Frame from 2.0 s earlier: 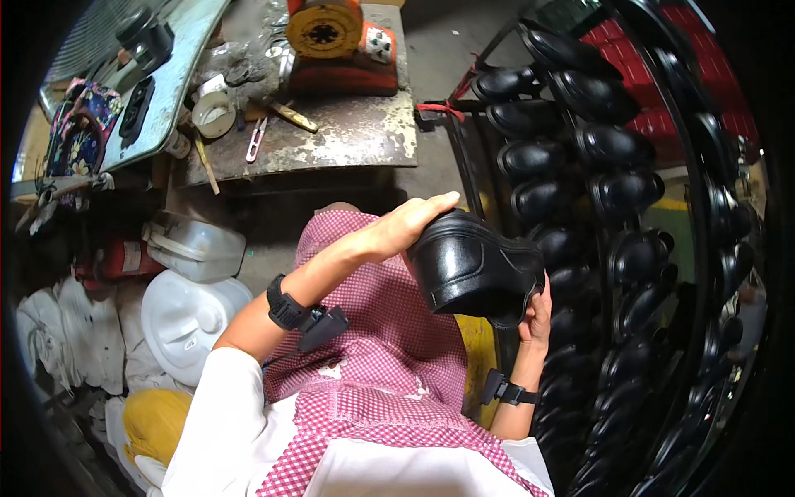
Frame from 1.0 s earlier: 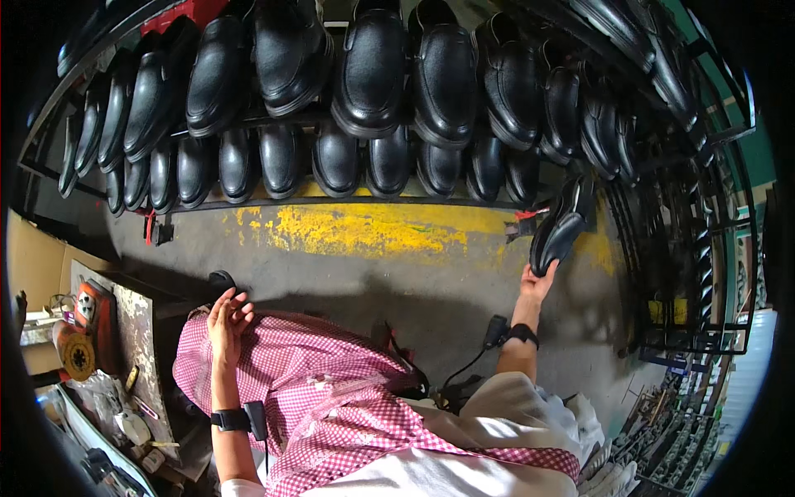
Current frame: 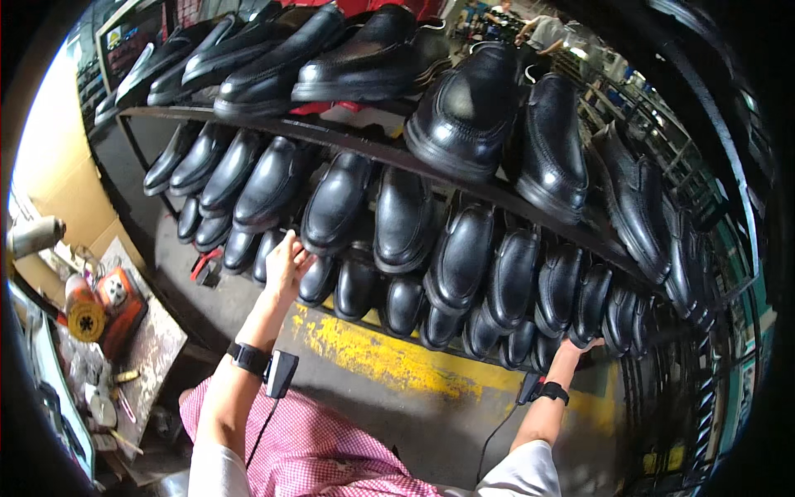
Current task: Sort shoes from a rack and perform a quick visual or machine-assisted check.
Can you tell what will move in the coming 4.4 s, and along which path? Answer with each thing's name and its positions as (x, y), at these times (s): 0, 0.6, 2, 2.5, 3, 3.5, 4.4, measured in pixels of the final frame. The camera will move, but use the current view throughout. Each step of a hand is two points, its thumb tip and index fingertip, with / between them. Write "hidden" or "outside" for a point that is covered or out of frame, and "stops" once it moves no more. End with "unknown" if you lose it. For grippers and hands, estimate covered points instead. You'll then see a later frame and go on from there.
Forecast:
black leather loafer: (641, 323) (641, 323) (641, 323) (624, 382) (316, 348) (189, 290) (102, 221)
left hand: (292, 232)/(300, 238) (271, 219)/(272, 230) (274, 343)/(280, 342) (276, 344)/(283, 341) (255, 347)/(259, 339) (250, 380)/(248, 369) (241, 385)/(238, 377)
right hand: (613, 331)/(604, 306) (579, 373)/(573, 345) (628, 348)/(613, 361) (587, 416)/(588, 402) (413, 358)/(416, 317) (233, 303)/(244, 266) (99, 230)/(108, 202)

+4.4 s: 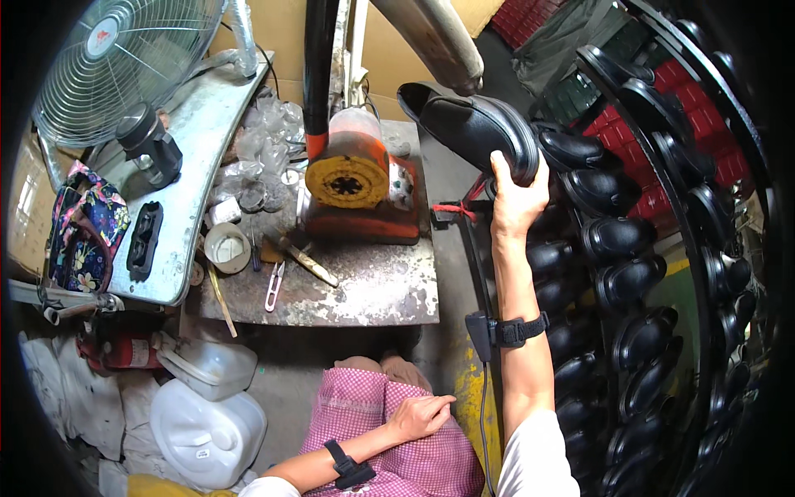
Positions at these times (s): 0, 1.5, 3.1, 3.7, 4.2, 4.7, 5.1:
black leather loafer: (475, 130) (476, 185) outside outside stops
black leather loafer: outside outside outside outside outside (548, 350) (512, 230)
left hand: (447, 406)/(450, 397) (444, 401)/(449, 393) (464, 407)/(466, 403) (463, 416)/(467, 412) (485, 427)/(490, 420) (452, 402)/(455, 392) (443, 404)/(448, 396)
right hand: (496, 153)/(527, 144) (532, 239)/(509, 235) outside outside outside (561, 387)/(586, 365) (536, 273)/(572, 250)

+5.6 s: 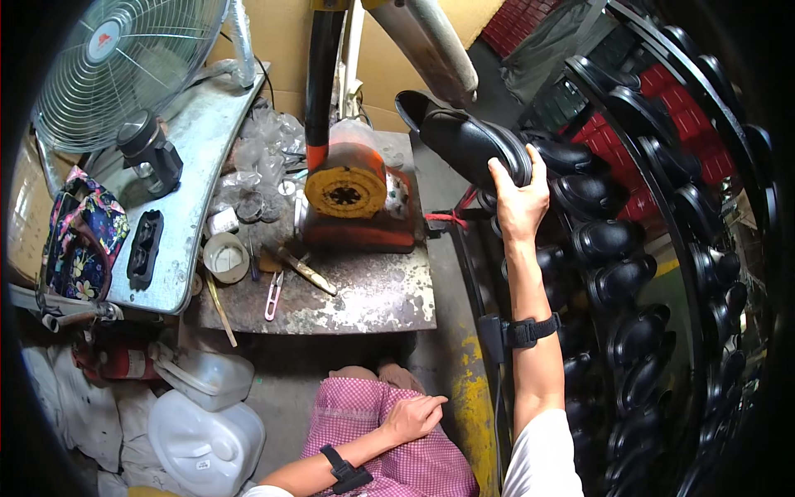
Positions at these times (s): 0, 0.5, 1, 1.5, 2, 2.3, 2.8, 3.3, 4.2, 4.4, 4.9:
black leather loafer: (467, 140) (481, 151) (484, 182) (458, 137) (467, 150) (492, 243) (504, 446) outside outside outside hidden
black leather loafer: outside outside outside outside outside outside outside outside outside outside (616, 443)
left hand: (439, 407)/(443, 398) (437, 405)/(440, 397) (437, 405)/(441, 397) (436, 404)/(438, 397) (435, 403)/(437, 395) (431, 403)/(435, 396) (467, 393)/(482, 385) (478, 423)/(479, 413) (461, 425)/(465, 422) (468, 431)/(472, 427) (471, 409)/(474, 399)
right hand: (494, 162)/(529, 147) (510, 181)/(537, 170) (531, 222)/(530, 213) (506, 162)/(484, 165) (515, 187)/(492, 189) (544, 293)/(527, 290) (530, 479)/(546, 437) outside outside outside (575, 478)/(583, 466)

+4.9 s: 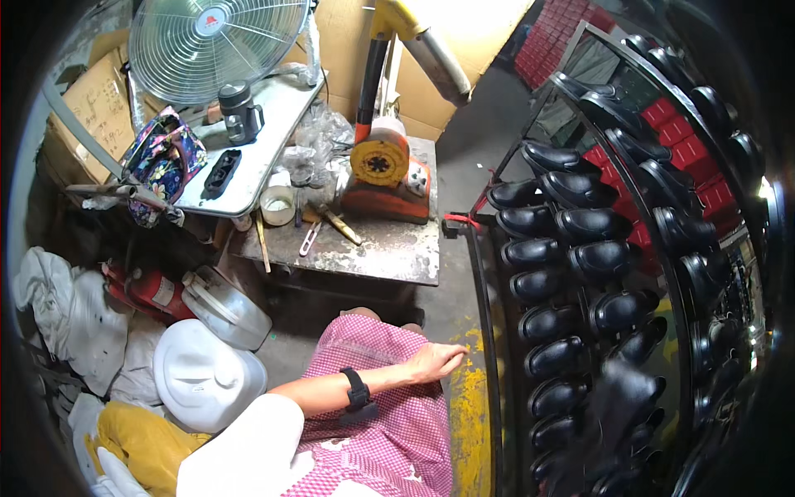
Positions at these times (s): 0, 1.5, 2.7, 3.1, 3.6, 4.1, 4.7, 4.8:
black leather loafer: (606, 422) (463, 123) (470, 184) (476, 341) (513, 415) outside (551, 441) (551, 439)
left hand: (461, 357)/(465, 352) (432, 347)/(434, 341) (431, 346)/(433, 340) (427, 280)/(457, 289) (477, 338)/(493, 349) (454, 372)/(457, 374) (529, 430)/(534, 425) (533, 434)/(537, 427)
right hand: (563, 467)/(572, 457) (490, 149)/(472, 145) (504, 226)/(502, 215) (513, 411)/(531, 367) (516, 471)/(545, 441) outside outside/(565, 488) (529, 494)/(562, 484)

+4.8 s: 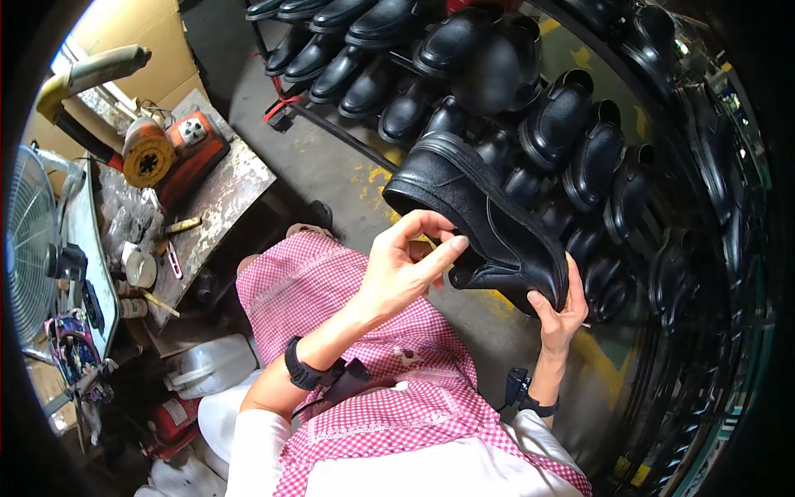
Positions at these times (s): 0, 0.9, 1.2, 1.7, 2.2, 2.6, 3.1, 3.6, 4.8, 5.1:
black leather loafer: (482, 224) (646, 274) (656, 240) (657, 248) stops
black leather loafer: (627, 199) (627, 199) (627, 199) (627, 199) (584, 167) (297, 134) (197, 83) (174, 62) (182, 59) (187, 74)
left hand: (450, 236)/(452, 223) (394, 229)/(397, 238) (382, 243)/(385, 249) (388, 251)/(391, 256) (381, 229)/(387, 234) (337, 227)/(336, 225) (337, 236)/(333, 234) (336, 235)/(333, 231) stops
right hand: (533, 291)/(562, 253) (625, 321)/(632, 313) (655, 257)/(663, 270) (632, 220)/(617, 216) (592, 266)/(587, 239) (363, 152)/(375, 114) (228, 81)/(241, 46) (188, 59)/(208, 26) (213, 41)/(206, 57) (225, 53)/(220, 70)

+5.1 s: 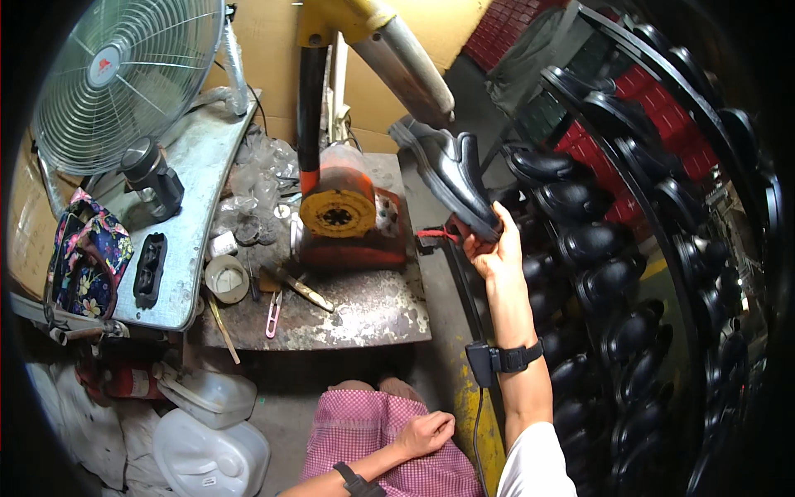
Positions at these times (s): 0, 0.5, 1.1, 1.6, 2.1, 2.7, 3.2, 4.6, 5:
black leather loafer: (450, 176) (569, 392) (632, 491) (639, 481) hidden hidden hidden hidden hidden
black leather loafer: (640, 451) (640, 451) (640, 451) (640, 451) (616, 467) (505, 284) (453, 188) (450, 157) (473, 250)
right hand: (498, 201)/(477, 207) (601, 456)/(600, 430) outside (631, 466)/(624, 463) outside/(574, 496) (534, 326)/(516, 324) (487, 221)/(464, 222) (459, 181)/(501, 158) (509, 282)/(510, 262)

